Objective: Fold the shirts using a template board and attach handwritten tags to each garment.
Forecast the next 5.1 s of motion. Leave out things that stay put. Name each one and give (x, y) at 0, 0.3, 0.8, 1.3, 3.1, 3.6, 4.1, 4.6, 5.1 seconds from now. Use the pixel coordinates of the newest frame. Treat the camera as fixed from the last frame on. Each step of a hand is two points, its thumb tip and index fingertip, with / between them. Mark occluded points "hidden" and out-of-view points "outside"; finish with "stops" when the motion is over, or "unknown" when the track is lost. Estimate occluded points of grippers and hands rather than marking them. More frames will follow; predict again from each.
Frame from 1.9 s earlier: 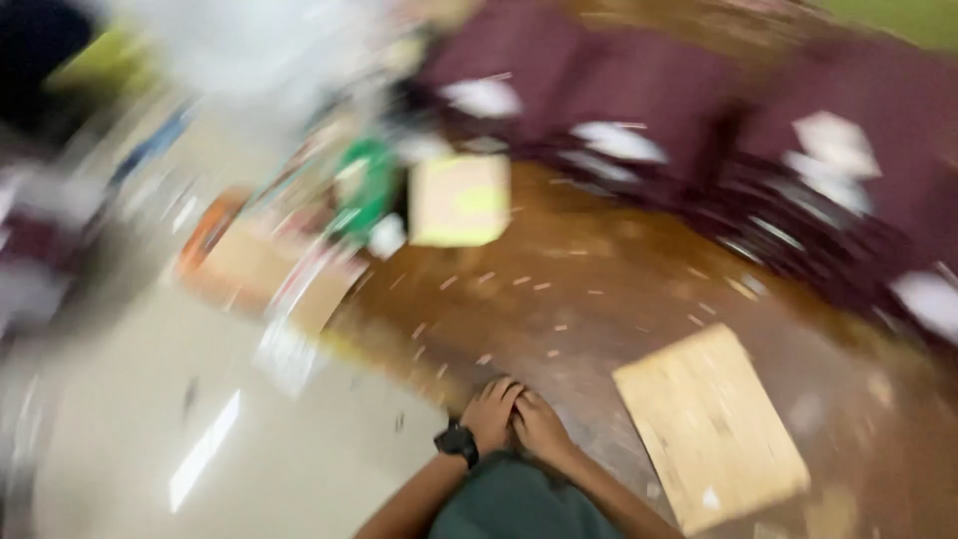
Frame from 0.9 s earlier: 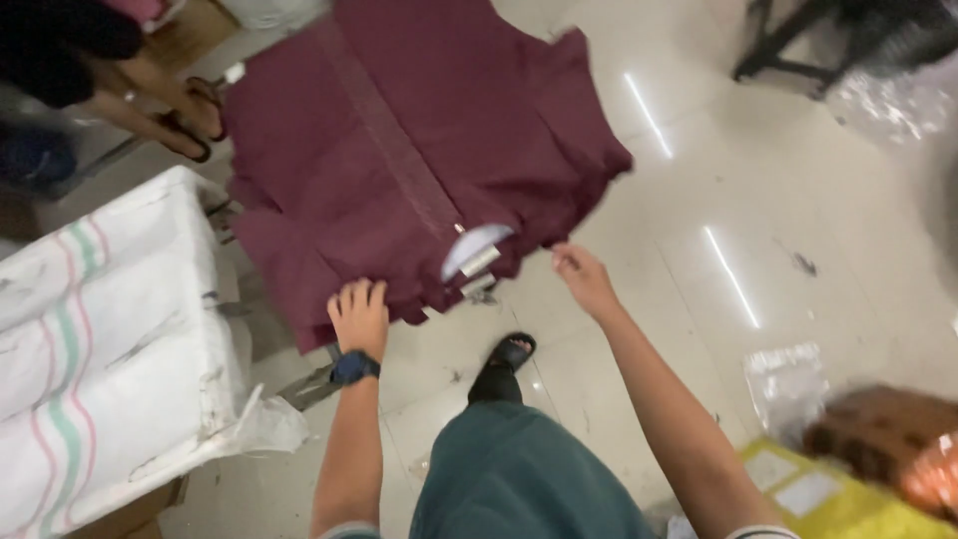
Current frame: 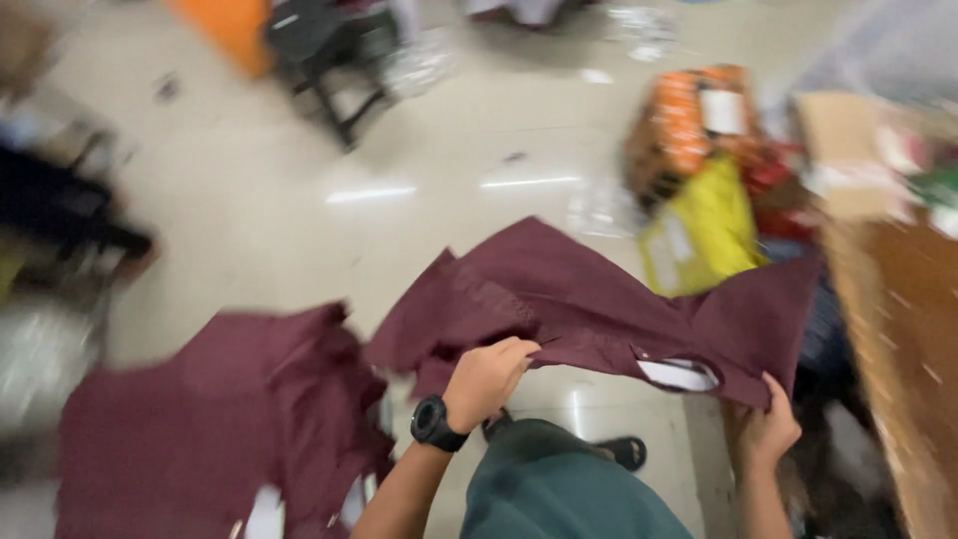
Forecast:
wooden template board: outside outside outside hidden hidden (934, 342) outside (935, 276) (935, 276)
maroon shirt: (591, 307) (813, 392) outside outside outside outside outside outside outside
left hand: (527, 358)/(536, 348) (789, 376)/(804, 376) (954, 508)/(949, 513) (938, 357)/(916, 343) outside outside/(956, 255) outside (825, 351)/(815, 343) outside
right hand: (750, 393)/(765, 375) outside outside outside unknown

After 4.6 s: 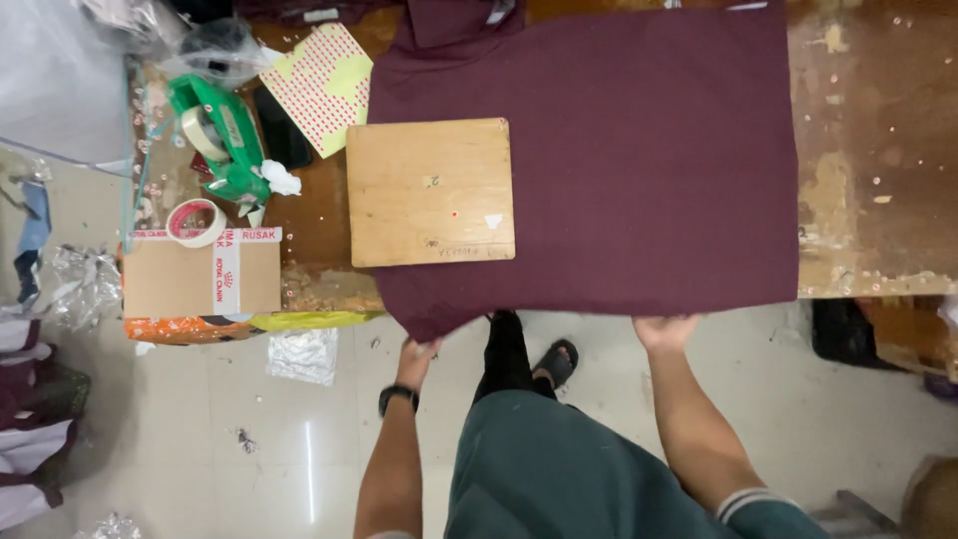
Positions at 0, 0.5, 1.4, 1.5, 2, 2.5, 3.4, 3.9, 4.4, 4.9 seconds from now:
maroon shirt: (591, 172) (601, 146) (591, 118) (588, 117) (580, 183) (581, 182) (564, 183) (521, 179) (472, 184) (431, 189)
left hand: (440, 336)/(434, 327) (392, 194)/(382, 196) (434, 49)/(414, 32) (417, 12)/(392, 18) (401, 182)/(389, 168) (516, 151)/(514, 131) (774, 237)/(767, 221) (625, 242)/(596, 247) (568, 227)/(565, 224) (399, 248)/(415, 257)
right hand: (708, 313)/(675, 294) (830, 223)/(839, 226) (740, 18)/outside (729, 9)/outside (777, 174)/(776, 150) (707, 166)/(719, 133) (773, 108)/(776, 87) (703, 167)/(672, 163) (541, 163)/(541, 158) (372, 133)/(361, 108)

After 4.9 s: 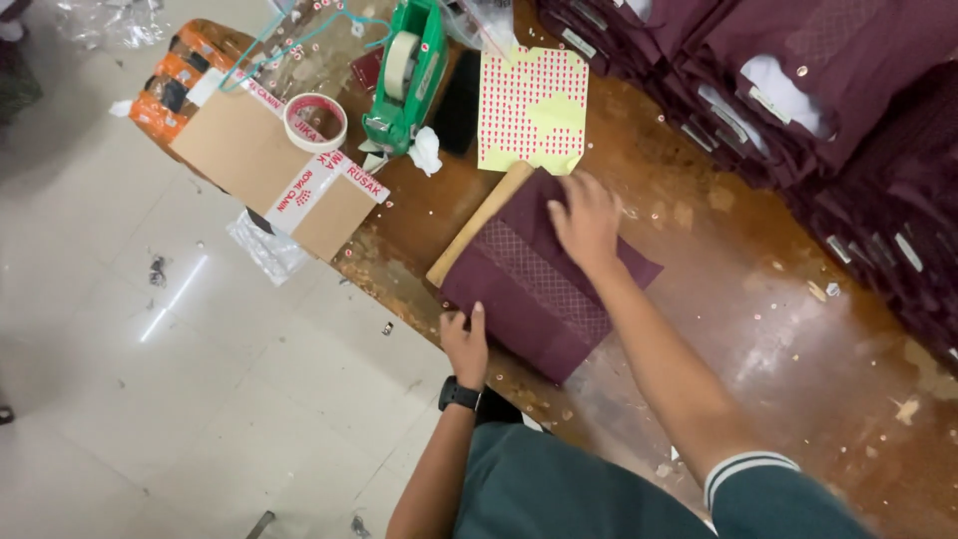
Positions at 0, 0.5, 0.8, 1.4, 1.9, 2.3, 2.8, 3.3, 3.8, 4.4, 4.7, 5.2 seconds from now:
wooden template board: (477, 223) (586, 311) (627, 401) (656, 397) (806, 367) (804, 358) stops
maroon shirt: (542, 277) (576, 283) (581, 310) (581, 315) (571, 305) (578, 322) outside outside stops
left hand: (477, 305)/(480, 317) (490, 362)/(477, 365) (560, 418)/(566, 409) (566, 399)/(546, 396) (552, 385)/(539, 387) (565, 377)/(558, 346) outside outside (625, 421)/(629, 398) outside outside outside
right hand: (545, 207)/(554, 178) (657, 270)/(662, 248) (699, 351)/(690, 333) (696, 448)/(687, 448) (741, 352)/(752, 341) (648, 333)/(644, 321) outside outside (647, 436)/(644, 416) outside outside outside

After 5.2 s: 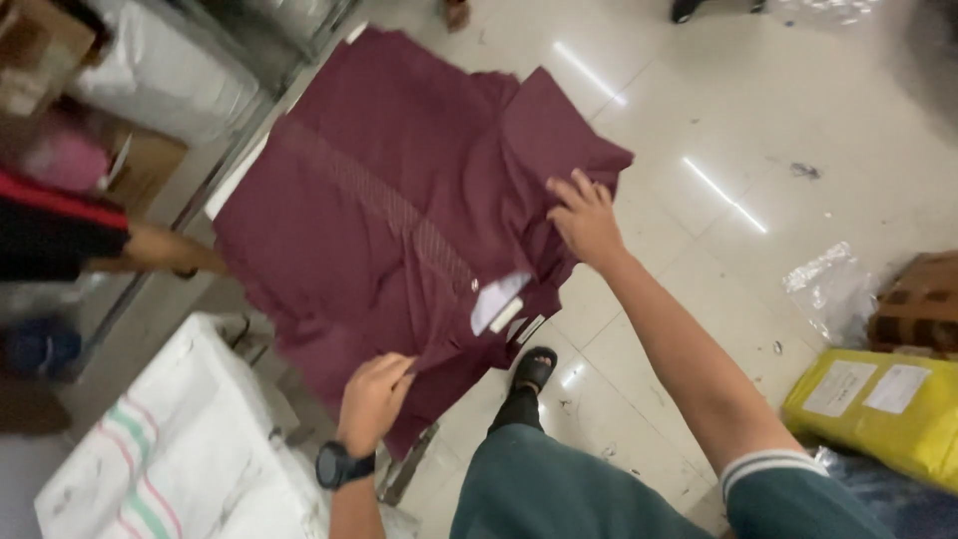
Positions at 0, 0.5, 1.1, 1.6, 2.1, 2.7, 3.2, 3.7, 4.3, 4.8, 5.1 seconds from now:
maroon shirt: (404, 225) (671, 302) outside outside outside outside outside outside outside outside outside
left hand: (410, 368)/(416, 356) (756, 364)/(741, 365) outside outside outside outside outside outside outside outside outside
right hand: (560, 213)/(558, 213) (833, 513)/(863, 508) outside outside outside outside outside unknown

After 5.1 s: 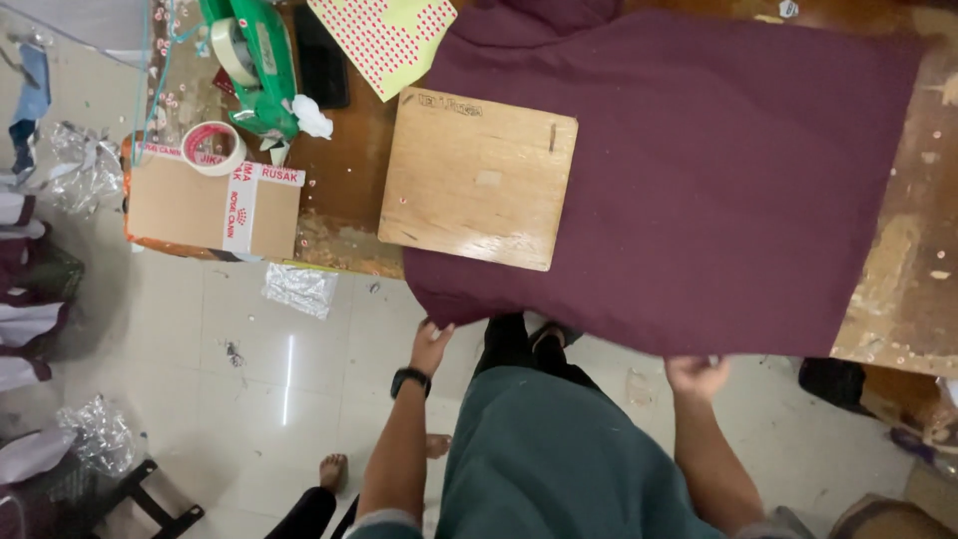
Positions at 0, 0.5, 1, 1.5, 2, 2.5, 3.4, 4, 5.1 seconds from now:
maroon shirt: (659, 180) (674, 164) (661, 157) (641, 158) stops
left hand: (451, 321)/(451, 310) (454, 170)/(442, 148) (527, 214)/(534, 187) (532, 218)/(542, 188) (532, 215)/(542, 186) (535, 214)/(545, 184) (533, 216)/(542, 183) (536, 214)/(545, 183) (539, 211)/(547, 181)
right hand: (727, 341)/(717, 326) (903, 289)/(897, 294) (742, 277)/(779, 267) (654, 267)/(687, 252) (657, 264)/(688, 249) stops

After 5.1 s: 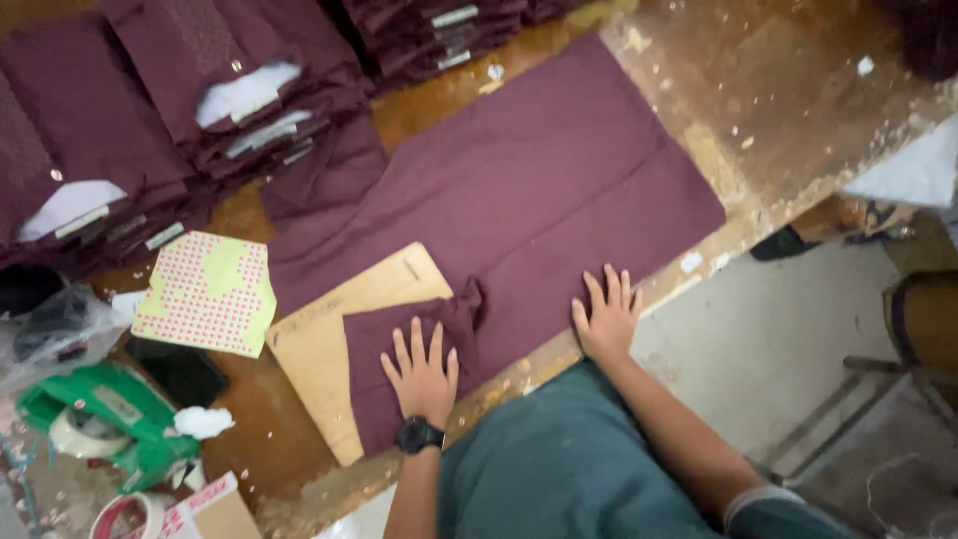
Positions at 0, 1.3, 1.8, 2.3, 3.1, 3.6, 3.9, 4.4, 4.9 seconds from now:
maroon shirt: (494, 225) (494, 225) (494, 225) (510, 242) (520, 268) (521, 282) (522, 264) (510, 274) (475, 301)
left hand: (453, 350)/(439, 324) (454, 349)/(443, 324) (313, 250)/(291, 250) (311, 271)/(297, 281) (470, 315)/(449, 298) (506, 324)/(480, 305) (577, 288)/(546, 277) (709, 225)/(706, 226) (585, 313)/(575, 320)
right hand: (575, 301)/(587, 275) (570, 294)/(572, 264) (612, 120)/(618, 99) (593, 99)/(585, 77) (504, 304)/(474, 284) (613, 174)/(604, 162) (710, 110)/(717, 95) (648, 124)/(640, 108) (597, 215)/(572, 223)

